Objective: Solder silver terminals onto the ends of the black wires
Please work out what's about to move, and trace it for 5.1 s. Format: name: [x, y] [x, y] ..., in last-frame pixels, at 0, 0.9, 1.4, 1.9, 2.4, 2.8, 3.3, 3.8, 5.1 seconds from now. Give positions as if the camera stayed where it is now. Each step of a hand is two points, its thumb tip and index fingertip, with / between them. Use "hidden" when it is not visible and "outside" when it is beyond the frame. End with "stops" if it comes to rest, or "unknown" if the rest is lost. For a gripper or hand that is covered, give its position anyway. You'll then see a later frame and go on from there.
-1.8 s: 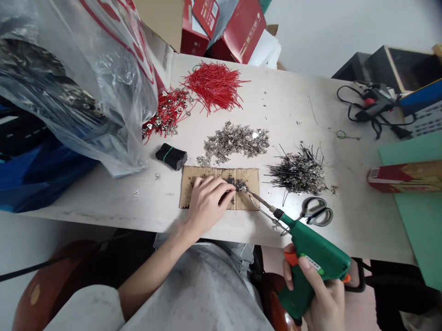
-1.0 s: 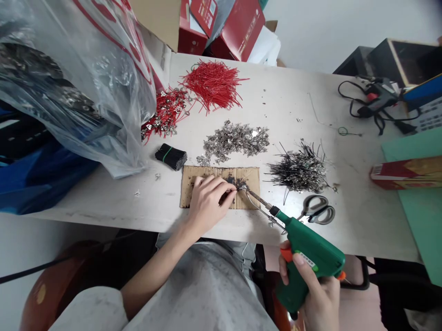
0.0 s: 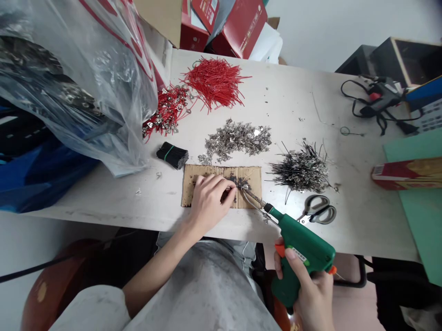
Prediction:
right hand: [286, 248]/[284, 240] [286, 249]/[284, 241] [287, 244]/[284, 240] [286, 247]/[284, 243] [282, 249]/[279, 259] [282, 248]/[280, 257] [280, 248]/[279, 252] [281, 251]/[280, 261] [280, 251]/[278, 254]

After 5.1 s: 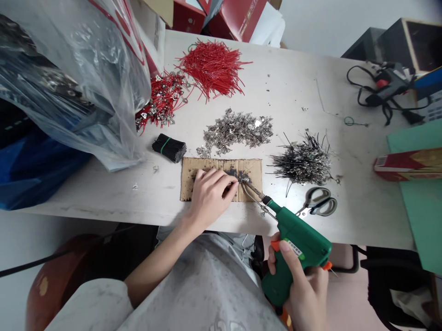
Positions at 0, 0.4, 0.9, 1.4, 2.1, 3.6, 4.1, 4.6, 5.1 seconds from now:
right hand: [281, 243]/[279, 246] [280, 242]/[278, 242] [280, 244]/[276, 243] [280, 243]/[275, 243] [280, 244]/[276, 244] [281, 241]/[280, 244] [284, 240]/[278, 239] stops

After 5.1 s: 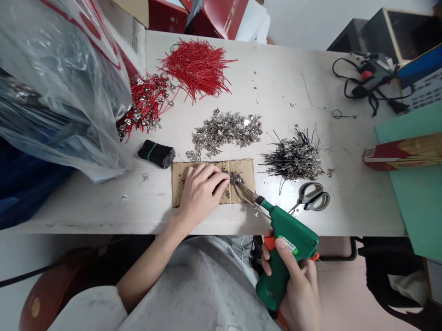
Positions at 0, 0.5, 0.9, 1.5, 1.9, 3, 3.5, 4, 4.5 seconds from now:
green soldering gun: [289, 240] [289, 240] [290, 241] [298, 243] [294, 238] [294, 236] [293, 235] [363, 246] [334, 225]
right hand: [278, 239]/[274, 237] [278, 239]/[273, 237] [279, 240]/[273, 237] [282, 243]/[284, 241] [282, 238]/[282, 240] [283, 236]/[281, 240] [280, 240]/[279, 240] [339, 245]/[340, 233] [330, 231]/[318, 221]

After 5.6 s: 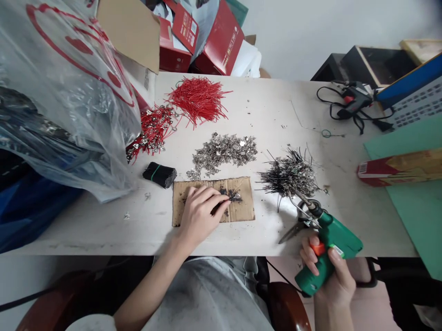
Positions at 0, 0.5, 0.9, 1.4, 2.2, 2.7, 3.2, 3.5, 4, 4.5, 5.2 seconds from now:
green soldering gun: [334, 244] [335, 243] [336, 243] [347, 249] [344, 247] [343, 245] stops
short black wire: [231, 199] [231, 199] [231, 199] [292, 176] hidden hidden hidden hidden hidden hidden hidden
small silver terminal: [238, 198] [238, 197] [238, 196] [303, 174] hidden hidden hidden hidden hidden hidden hidden
small silver terminal: hidden hidden hidden hidden hidden [235, 166] [232, 194] [236, 195] [239, 197] [240, 199] [233, 206]
left hand: [228, 200]/[229, 201] [229, 202]/[228, 201] [226, 200]/[230, 201] [285, 183]/[290, 181] [230, 169]/[231, 164] [233, 170]/[231, 175] [229, 197]/[234, 194] [234, 196]/[236, 198] [234, 198]/[238, 197] [238, 199]/[238, 199] [218, 215]/[222, 204]
right hand: [329, 249]/[319, 243] [329, 249]/[317, 241] [330, 249]/[319, 242] [348, 253]/[336, 253] [341, 252]/[333, 247] [339, 250]/[331, 245] [339, 251]/[330, 245] [339, 250]/[330, 243] [339, 250]/[330, 240] stops

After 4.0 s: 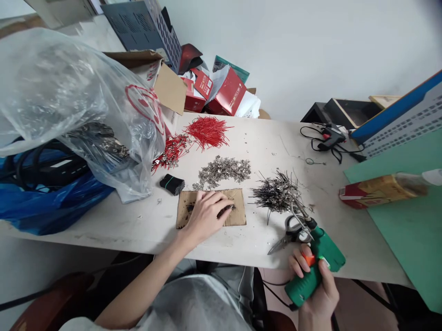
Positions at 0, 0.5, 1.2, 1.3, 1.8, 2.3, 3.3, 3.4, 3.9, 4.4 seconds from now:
small silver terminal: [233, 206] [234, 208] [228, 213] stops
left hand: [229, 207]/[233, 206] [233, 208]/[233, 208] [215, 220]/[219, 210] [213, 220]/[215, 217] [231, 215]/[232, 215] [231, 214]/[230, 217] [184, 194]/[179, 189] [183, 193]/[178, 188] [181, 187]/[180, 187] [180, 186]/[180, 187]

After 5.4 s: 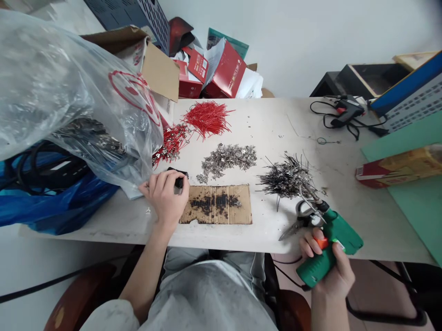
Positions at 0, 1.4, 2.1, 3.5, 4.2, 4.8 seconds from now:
green soldering gun: [335, 238] [322, 239] [275, 235] [292, 270] [288, 268] [291, 269]
short black wire: [185, 178] [230, 219] [239, 249] [230, 202] stops
left hand: [183, 178]/[183, 178] [234, 221]/[227, 214] [245, 254]/[234, 243] [228, 203]/[229, 204] [228, 204]/[228, 205] [229, 206]/[229, 208]
right hand: [334, 244]/[324, 240] [300, 242]/[305, 230] [244, 246]/[252, 232] [272, 270]/[273, 264] [269, 264]/[268, 261] [272, 266]/[270, 262]

